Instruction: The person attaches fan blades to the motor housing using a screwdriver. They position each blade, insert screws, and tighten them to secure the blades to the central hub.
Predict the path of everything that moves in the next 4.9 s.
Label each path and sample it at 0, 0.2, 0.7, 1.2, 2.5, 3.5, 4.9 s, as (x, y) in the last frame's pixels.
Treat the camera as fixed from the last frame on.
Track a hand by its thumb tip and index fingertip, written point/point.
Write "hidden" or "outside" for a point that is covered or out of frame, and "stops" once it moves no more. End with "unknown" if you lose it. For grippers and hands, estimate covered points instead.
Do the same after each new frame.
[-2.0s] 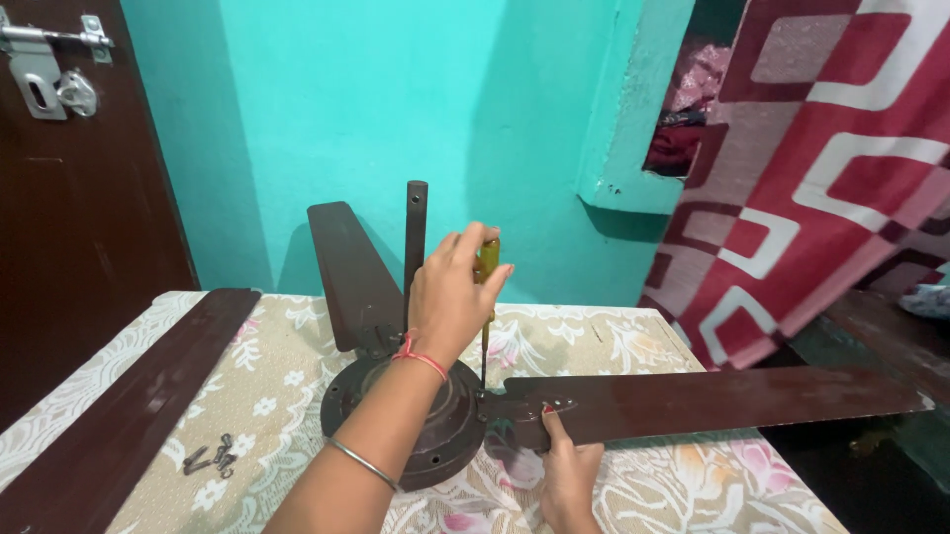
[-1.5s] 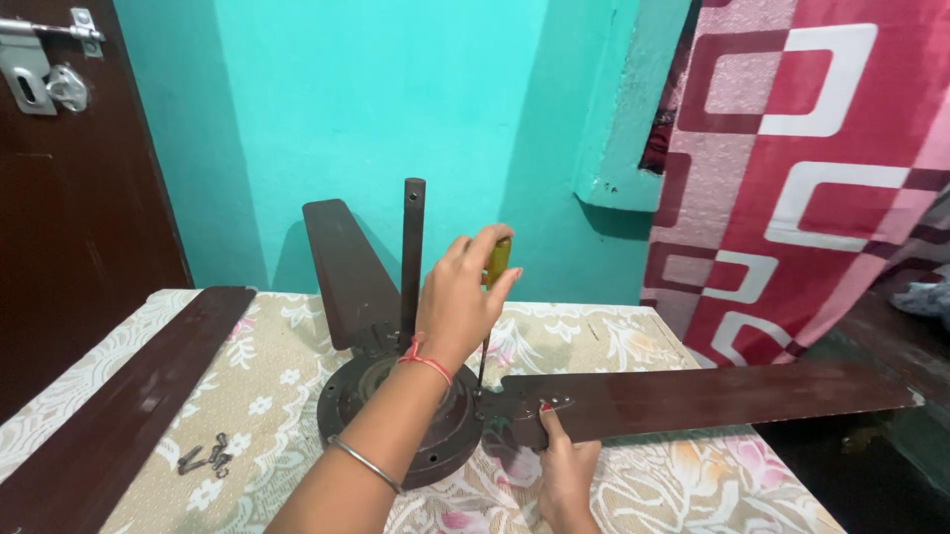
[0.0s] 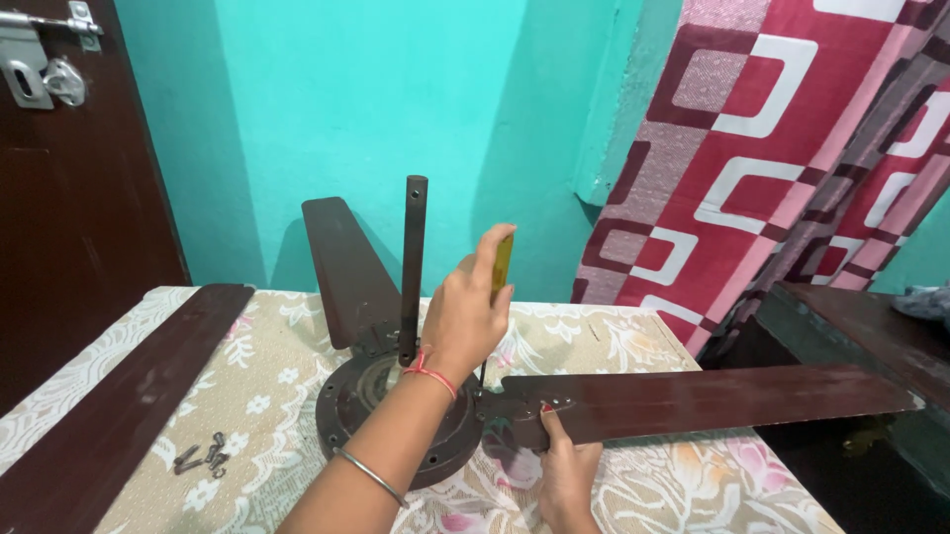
yellow-handled screwdriver: (494, 300) (494, 299) (498, 301) (492, 300) (503, 299) (473, 385) (496, 414)
brown fan blade: (705, 400) (705, 400) (707, 400) (708, 399) (670, 422) (672, 430) (697, 462)
left hand: (508, 291)/(508, 224) (519, 293)/(512, 217) (516, 294)/(513, 226) (501, 293)/(499, 220) (509, 301)/(516, 225) (499, 383)/(505, 377) (519, 415)/(519, 410)
right hand: (547, 410)/(554, 406) (547, 411)/(556, 405) (546, 410)/(555, 403) (547, 409)/(553, 404) (540, 411)/(552, 404) (556, 422)/(596, 427) (581, 392)/(568, 376)

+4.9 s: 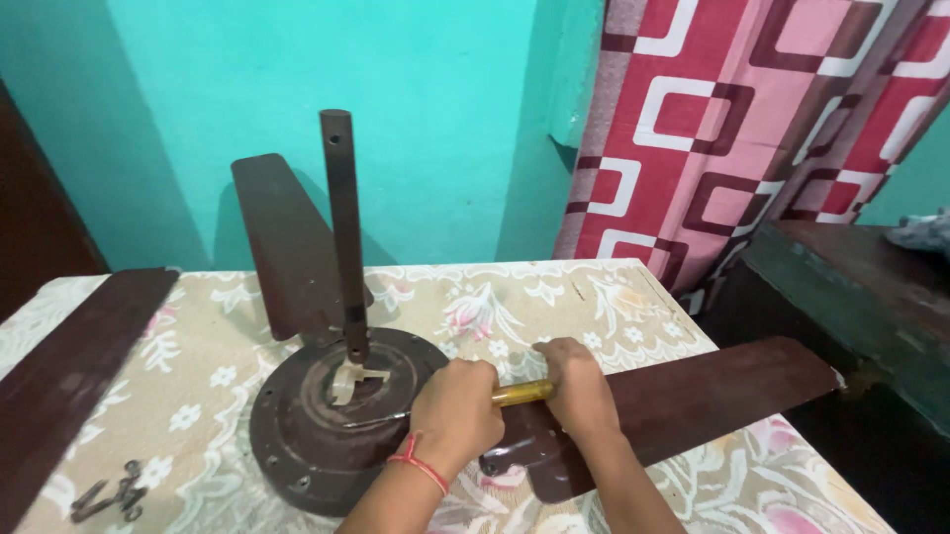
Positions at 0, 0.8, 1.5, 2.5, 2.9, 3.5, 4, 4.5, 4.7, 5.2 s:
yellow-handled screwdriver: (460, 405) outside hidden hidden hidden hidden hidden hidden hidden hidden
brown fan blade: (668, 405) (668, 405) (668, 405) (668, 405) (434, 361) (332, 378) (315, 367) (260, 345) (220, 317) (20, 224)
small metal screw: hidden (463, 353) (78, 524) hidden hidden hidden hidden hidden hidden hidden
left hand: (487, 405)/(486, 398) outside/(471, 509) (493, 490)/(484, 459) (371, 491)/(352, 439) outside/(55, 508) (71, 458)/(48, 458) (104, 412)/(52, 440) outside outside outside
right hand: (556, 366)/(540, 349) (483, 374)/(471, 353) (135, 527)/(101, 517) (178, 406)/(137, 384) (341, 390)/(385, 357) (176, 435)/(258, 396) (148, 438)/(227, 398) (120, 418)/(232, 390) (26, 431)/(144, 357) outside

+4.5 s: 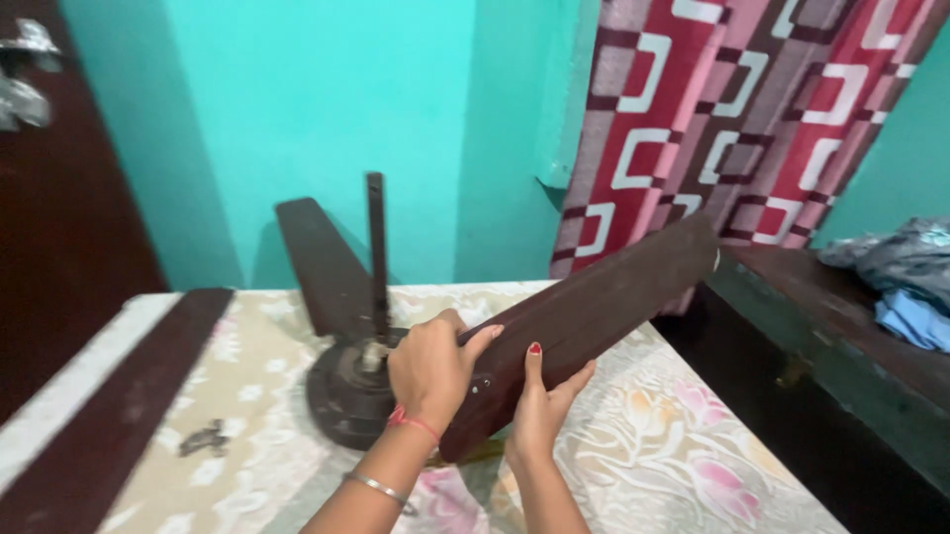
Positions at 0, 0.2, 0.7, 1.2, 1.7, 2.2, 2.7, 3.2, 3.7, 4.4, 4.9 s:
brown fan blade: (572, 326) (570, 297) (502, 201) (393, 268) (373, 367) (327, 371) (295, 403) (328, 392) (363, 405) (699, 484) (699, 484)
fan motor with downrod and one blade: (364, 389) (364, 389) (364, 389) (364, 389) (364, 389) (364, 389) (364, 389) (364, 389) (364, 389) (710, 427) (709, 422)
left hand: (498, 329)/(459, 341) (464, 325)/(431, 343) (421, 301)/(398, 318) (346, 310)/(332, 328) (329, 383)/(320, 396) (290, 388)/(300, 394) (280, 383)/(286, 393) (345, 419)/(330, 369) (349, 417)/(330, 372) (635, 397)/(586, 370) (607, 405)/(577, 371)
right hand: (535, 351)/(585, 356) (518, 341)/(571, 313) (488, 310)/(548, 241) (410, 326)/(459, 267) (400, 403)/(435, 359) (388, 393)/(418, 353) (353, 423)/(380, 363) (332, 450)/(356, 396) (482, 426)/(482, 360) (748, 431)/(741, 398) (732, 428)/(728, 396)

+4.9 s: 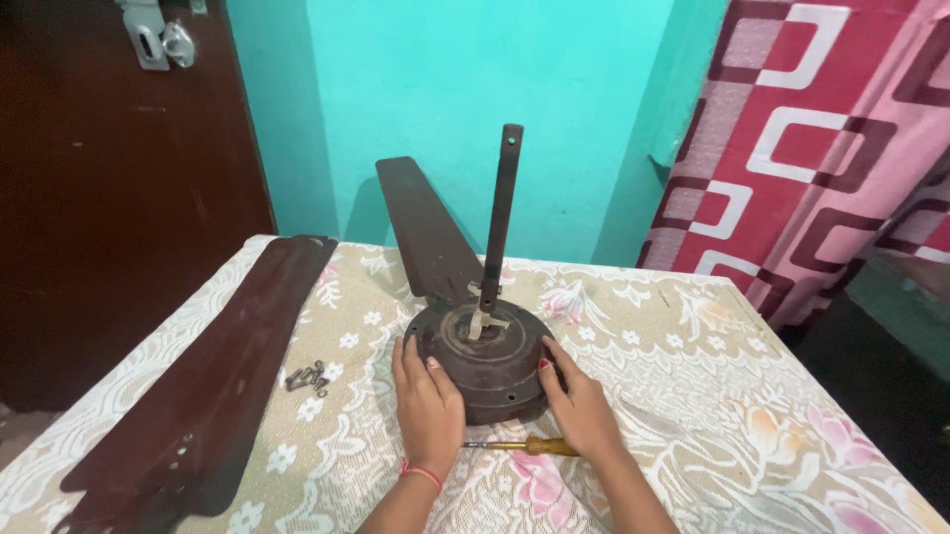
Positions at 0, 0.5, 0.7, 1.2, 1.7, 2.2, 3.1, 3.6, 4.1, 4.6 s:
left hand: (432, 362)/(411, 338) (414, 341)/(398, 322) (417, 354)/(394, 348) (407, 338)/(401, 334) (402, 346)/(395, 338) (401, 341)/(396, 334) (401, 335)/(400, 326) (403, 336)/(389, 331) (427, 360)/(392, 343) (478, 363)/(472, 336)
right hand: (542, 364)/(547, 339) (550, 366)/(546, 371) (546, 364)/(538, 372) (538, 375)/(541, 398) (544, 363)/(547, 379) (546, 355)/(546, 387) (556, 345)/(540, 373) (547, 356)/(557, 386) (549, 359)/(543, 390) (553, 369)/(547, 399)

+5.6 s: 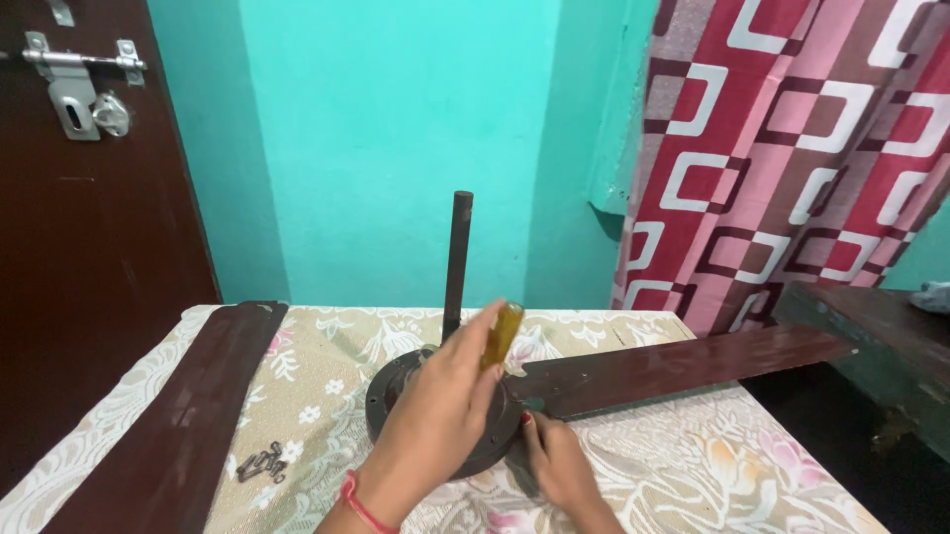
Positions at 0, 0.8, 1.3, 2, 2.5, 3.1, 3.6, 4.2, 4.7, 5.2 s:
yellow-handled screwdriver: (491, 360) (500, 354) (499, 348) (502, 348) (497, 347) (502, 351) (501, 355) (501, 351) (496, 348) (497, 336)
left hand: (500, 364)/(498, 295) (504, 357)/(498, 283) (506, 341)/(498, 275) (504, 345)/(499, 277) (504, 349)/(492, 269) (513, 347)/(501, 277) (520, 351)/(503, 276) (518, 356)/(504, 277) (502, 350)/(492, 274) (510, 328)/(494, 263)
right hand: (527, 418)/(526, 426) (517, 418)/(523, 415) (503, 419)/(506, 400) (501, 423)/(505, 404) (500, 425)/(505, 406) (500, 425)/(495, 419) (501, 426)/(493, 429) (502, 429)/(493, 430) (506, 436)/(491, 430) (504, 441)/(491, 431)

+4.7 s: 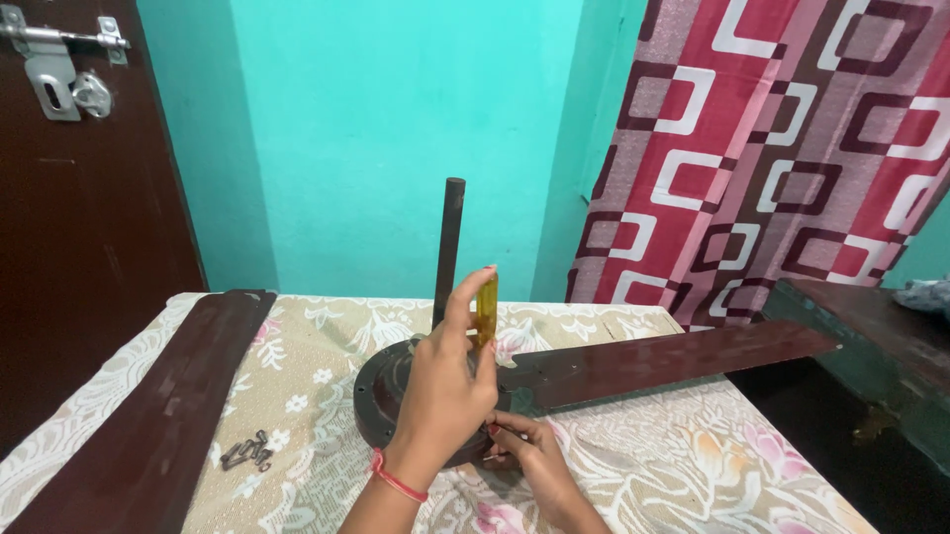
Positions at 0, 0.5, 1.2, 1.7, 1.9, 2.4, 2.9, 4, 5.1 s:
yellow-handled screwdriver: (485, 341) (487, 329) (491, 324) (502, 325) stops
left hand: (492, 344)/(483, 266) (499, 321)/(485, 255) (511, 304)/(503, 248) (521, 303)/(520, 258) (525, 306)/(523, 255) (520, 307)/(520, 258) stops
right hand: (494, 430)/(479, 423) (491, 435)/(479, 424) (485, 434)/(477, 421) (494, 416)/(485, 407) (488, 412)/(499, 395) (488, 410)/(490, 430) stops

